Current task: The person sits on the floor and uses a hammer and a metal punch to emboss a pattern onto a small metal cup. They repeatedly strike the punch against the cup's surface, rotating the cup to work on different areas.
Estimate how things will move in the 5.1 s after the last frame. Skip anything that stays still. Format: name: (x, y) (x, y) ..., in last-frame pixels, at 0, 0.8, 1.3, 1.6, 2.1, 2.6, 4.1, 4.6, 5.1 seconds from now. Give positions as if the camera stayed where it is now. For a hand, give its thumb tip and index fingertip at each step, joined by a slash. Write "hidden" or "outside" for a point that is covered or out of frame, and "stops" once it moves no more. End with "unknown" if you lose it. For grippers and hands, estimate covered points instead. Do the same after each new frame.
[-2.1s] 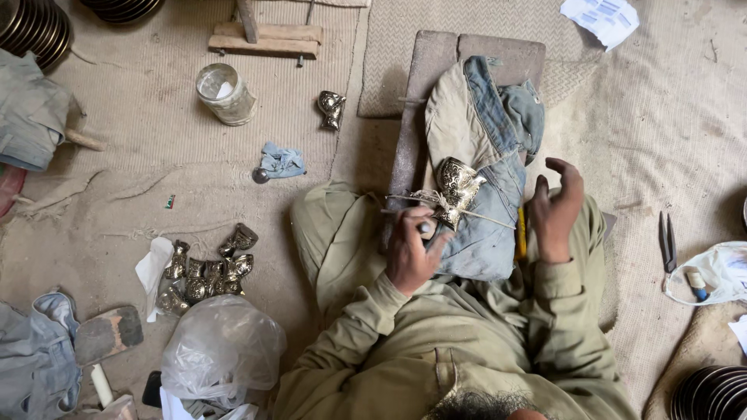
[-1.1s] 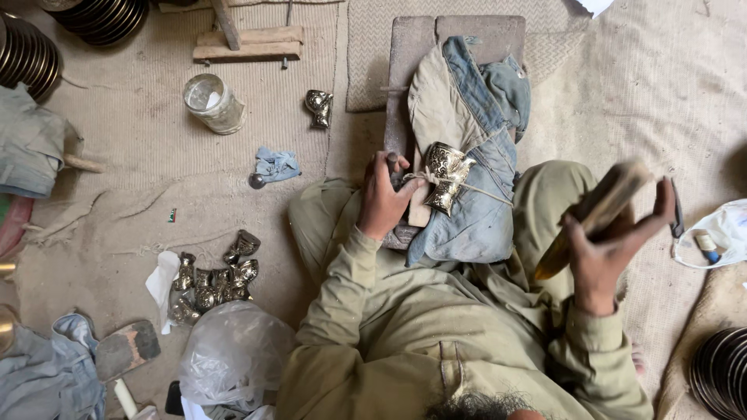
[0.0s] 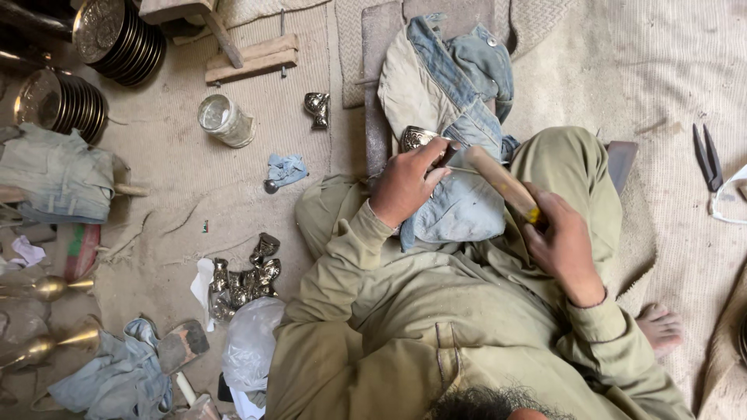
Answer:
wooden stick hammer with yellow handle: (514, 192) (538, 181) (543, 187) (538, 186) (545, 188) (535, 184) (499, 186) (531, 156) (536, 150)
dark metal punch: (447, 153) (446, 156) (445, 158) (446, 157) (448, 162) (446, 159) (418, 144) (448, 151) (450, 151)
left hand: (451, 171)/(448, 140) (449, 172)/(448, 144) (448, 175)/(448, 145) (447, 177)/(448, 145) (447, 180)/(449, 149) (446, 181)/(446, 154) (429, 162)/(426, 140) (450, 170)/(454, 135) (450, 167)/(452, 135)
right hand: (528, 225)/(529, 183) (555, 203)/(554, 160) (551, 205)/(546, 163) (553, 202)/(553, 161) (554, 207)/(546, 163) (553, 201)/(550, 164) (524, 219)/(524, 177) (539, 192)/(555, 154) (548, 182)/(544, 144)

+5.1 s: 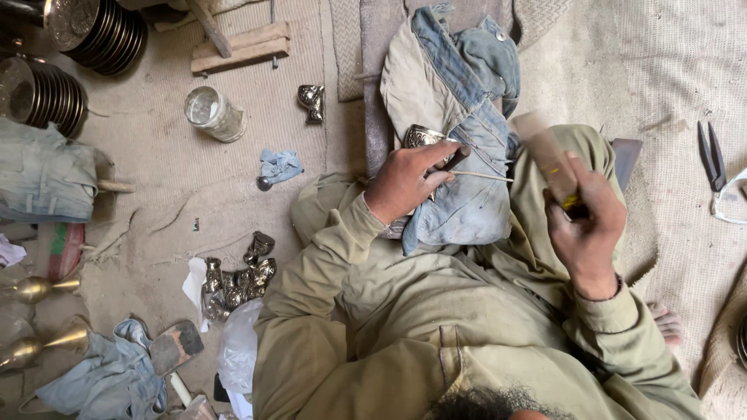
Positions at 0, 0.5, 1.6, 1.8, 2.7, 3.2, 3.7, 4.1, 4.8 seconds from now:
small embossed metal cup: (424, 142) (424, 142) (424, 142) (424, 142) (424, 142) (424, 142) (424, 142) (424, 180) (416, 192)
wooden stick hammer with yellow handle: (554, 171) (539, 168) (573, 176) (557, 166) (539, 174) (583, 164) (534, 184) (479, 186) (448, 183)
dark metal punch: (454, 159) (454, 155) (459, 162) (459, 163) (460, 165) (460, 168) (439, 160) (410, 138) (385, 185)
left hand: (453, 176)/(456, 142) (451, 176)/(455, 142) (451, 182)/(462, 147) (453, 184)/(464, 147) (450, 192)/(467, 158) (449, 194)/(466, 159) (441, 175)/(450, 156) (432, 171)/(404, 123) (406, 207)/(386, 177)
right hand: (559, 194)/(557, 156) (569, 189)/(555, 151) (554, 192)/(560, 168) (572, 196)/(563, 161) (563, 192)/(555, 164) (560, 190)/(557, 177) (562, 203)/(557, 172) (459, 224)/(463, 192) (446, 220)/(452, 190)

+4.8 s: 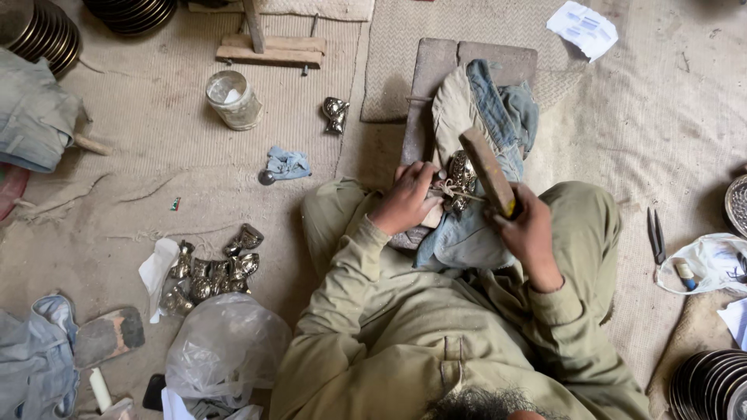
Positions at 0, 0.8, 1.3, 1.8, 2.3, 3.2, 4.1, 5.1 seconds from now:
wooden stick hammer with yellow handle: (493, 177) (510, 186) (526, 184) (551, 163) (544, 169) (543, 176) (555, 179) (550, 189)
dark metal punch: (430, 173) (436, 172) (466, 170) (463, 174) (472, 170) (455, 161) (452, 168) (453, 170)
left hand: (442, 197)/(435, 165) (445, 177)/(446, 164) (470, 186)/(467, 160) (473, 188)/(470, 163) (474, 185)/(469, 162) (465, 175)/(461, 152) (461, 193)/(454, 167) (461, 194)/(455, 174)
right hand: (484, 209)/(495, 184) (509, 215)/(519, 188) (536, 214)/(538, 177) (558, 185)/(552, 148) (561, 183)/(547, 149) (559, 195)/(548, 162) (559, 195)/(548, 158) (558, 199)/(549, 166)

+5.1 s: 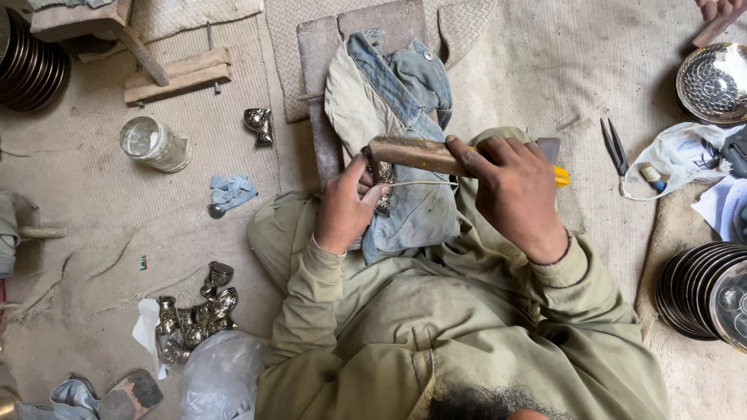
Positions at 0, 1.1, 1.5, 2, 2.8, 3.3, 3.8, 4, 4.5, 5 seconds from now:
small embossed metal cup: (379, 181) (379, 181) (379, 181) (379, 181) (379, 181) (379, 181) (379, 181) (379, 181) (379, 181) (390, 165)
wooden stick hammer with yellow handle: (465, 161) (487, 158) (462, 199) (462, 195) (475, 147) (487, 161) (481, 161) (484, 166) (476, 182) (428, 207)
dark metal punch: (370, 162) (375, 163) (376, 166) (377, 162) (385, 154) (391, 158) (391, 167) (395, 168) (396, 181) (340, 197)
left hand: (387, 185)/(374, 166) (392, 183)/(381, 165) (393, 183)/(383, 164) (394, 180)/(382, 164) (398, 174)/(387, 143) (399, 181)/(389, 149) (398, 184)/(390, 156) (401, 186)/(393, 157) (401, 190)/(399, 166) (386, 199)/(380, 181)
right hand: (478, 168)/(454, 137) (462, 197)/(469, 164) (430, 211)/(433, 194) (431, 209)/(433, 192) (489, 179)/(490, 136) (501, 170)/(478, 139) (506, 176)/(490, 144) (503, 179)/(489, 150) (502, 196)/(496, 158) (414, 234)/(411, 207)

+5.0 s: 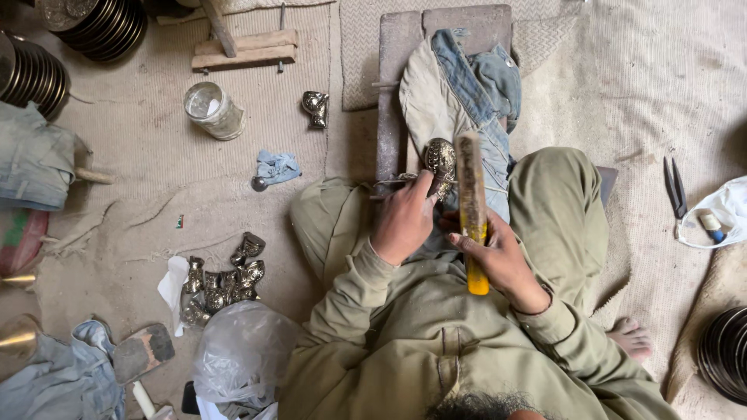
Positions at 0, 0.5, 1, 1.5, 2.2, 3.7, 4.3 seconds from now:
small embossed metal cup: (440, 168) (430, 174) (425, 161) (430, 160) (440, 155) (445, 140) (445, 140)
wooden stick hammer with yellow handle: (473, 213) (478, 210) (497, 202) (476, 187) (512, 188) (549, 203) (543, 202)
dark metal punch: (390, 189) (419, 180) (399, 163) (400, 160) (425, 171) (387, 183) (389, 181)
left hand: (435, 198)/(432, 180) (426, 191)/(421, 180) (411, 179)/(407, 170) (414, 174)/(411, 167) (431, 183)/(426, 170) (444, 180)/(441, 161) (440, 180)/(448, 163)
right hand: (455, 238)/(455, 212) (452, 231)/(455, 202) (465, 227)/(471, 198) (451, 209)/(452, 178) (485, 212)/(486, 189) (566, 209)/(543, 179) (561, 212)/(545, 181)

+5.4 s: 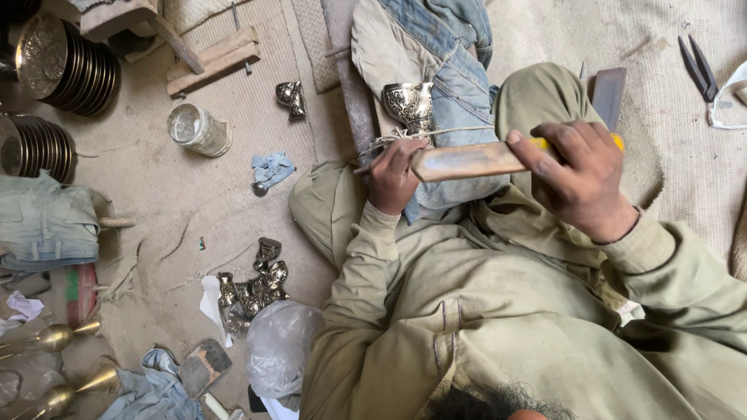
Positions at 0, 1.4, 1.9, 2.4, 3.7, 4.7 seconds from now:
wooden stick hammer with yellow handle: (516, 156) (529, 137) (505, 155) (513, 156) (500, 140) (502, 141)
dark metal punch: (368, 169) (398, 163) (371, 169) (387, 171) (386, 162) (388, 162)
left hand: (422, 152)/(419, 140) (419, 149)/(406, 143) (415, 153)/(402, 146) (406, 155)/(394, 151) (407, 151)/(397, 141) (411, 148)/(402, 136)
right hand: (541, 150)/(503, 128) (556, 135)/(516, 115) (513, 156)/(466, 142) (537, 147)/(487, 130) (518, 146)/(463, 121) (507, 144)/(459, 129)

